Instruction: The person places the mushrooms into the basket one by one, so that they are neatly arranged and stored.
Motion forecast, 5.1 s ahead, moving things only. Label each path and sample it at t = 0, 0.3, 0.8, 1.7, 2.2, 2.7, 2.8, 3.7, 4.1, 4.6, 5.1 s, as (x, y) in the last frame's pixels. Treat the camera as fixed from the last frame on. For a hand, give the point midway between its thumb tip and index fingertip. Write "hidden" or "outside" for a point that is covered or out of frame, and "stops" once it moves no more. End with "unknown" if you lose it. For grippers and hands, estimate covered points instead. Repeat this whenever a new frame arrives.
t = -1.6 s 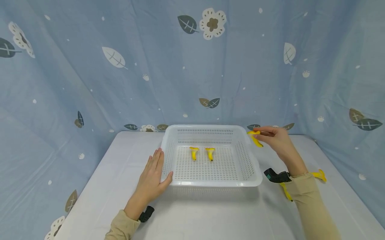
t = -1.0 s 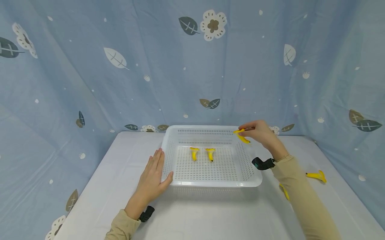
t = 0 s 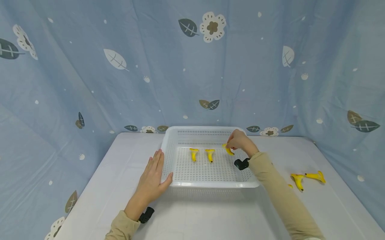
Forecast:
right hand: (226, 148) (225, 149) (225, 152) (224, 152) (220, 149) (219, 144) (219, 142) (231, 129) (248, 129) (280, 135) (307, 143)

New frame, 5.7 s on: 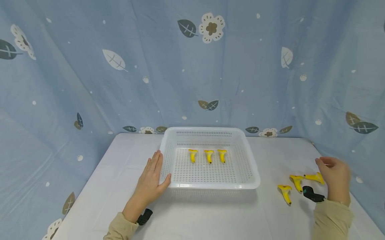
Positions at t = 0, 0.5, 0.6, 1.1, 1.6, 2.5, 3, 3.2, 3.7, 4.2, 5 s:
yellow mushroom: (315, 177) (315, 177) (313, 178) (314, 178) (314, 177) (302, 163) (294, 156) (291, 155) (283, 149) (268, 141) (239, 135)
right hand: (323, 160) (323, 176) (322, 177) (323, 179) (323, 176) (310, 162) (300, 155) (296, 152) (287, 146) (271, 137) (239, 130)

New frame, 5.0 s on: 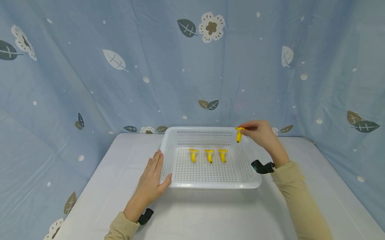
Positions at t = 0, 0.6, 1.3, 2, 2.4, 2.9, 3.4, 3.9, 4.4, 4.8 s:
yellow mushroom: (239, 135) (213, 139) (198, 152) (193, 165) (192, 168) stops
right hand: (240, 130) (212, 135) (196, 148) (192, 163) (191, 165) (193, 167) (193, 167) (196, 157) (214, 143) (244, 133)

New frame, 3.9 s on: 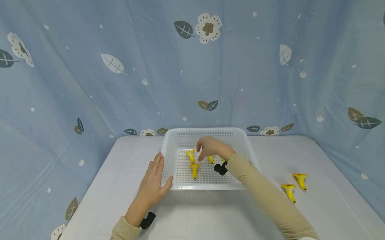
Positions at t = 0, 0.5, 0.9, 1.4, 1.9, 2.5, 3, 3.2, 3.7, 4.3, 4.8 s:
yellow mushroom: (300, 181) (300, 181) (300, 181) (300, 181) (300, 181) (300, 181) (301, 181) (301, 182) (301, 181) (300, 177) (296, 173)
right hand: (197, 159) (214, 144) (243, 133) (282, 140) (301, 153) (301, 174) (303, 179) (303, 179) (303, 178) (303, 174) (298, 171)

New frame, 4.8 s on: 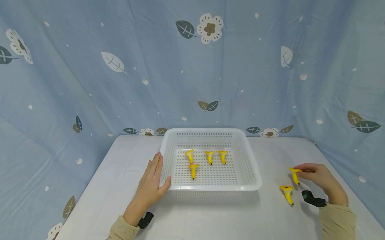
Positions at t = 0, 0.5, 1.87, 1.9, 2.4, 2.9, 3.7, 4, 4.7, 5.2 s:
yellow mushroom: (295, 175) (288, 169) (264, 154) (263, 153) (246, 148) (229, 150) (215, 163) (213, 167) (211, 172) (211, 172)
right hand: (297, 173) (290, 167) (267, 150) (266, 150) (248, 144) (230, 147) (215, 160) (212, 164) (214, 169) (213, 171)

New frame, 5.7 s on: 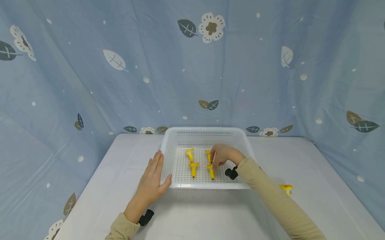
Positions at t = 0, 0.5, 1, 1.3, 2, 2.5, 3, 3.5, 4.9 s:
yellow mushroom: (288, 189) (288, 189) (288, 189) (288, 189) (288, 189) (288, 189) (288, 189) (287, 193) (282, 178)
right hand: (211, 167) (215, 155) (235, 140) (255, 139) (285, 158) (284, 176) (284, 187) (286, 189) (281, 175)

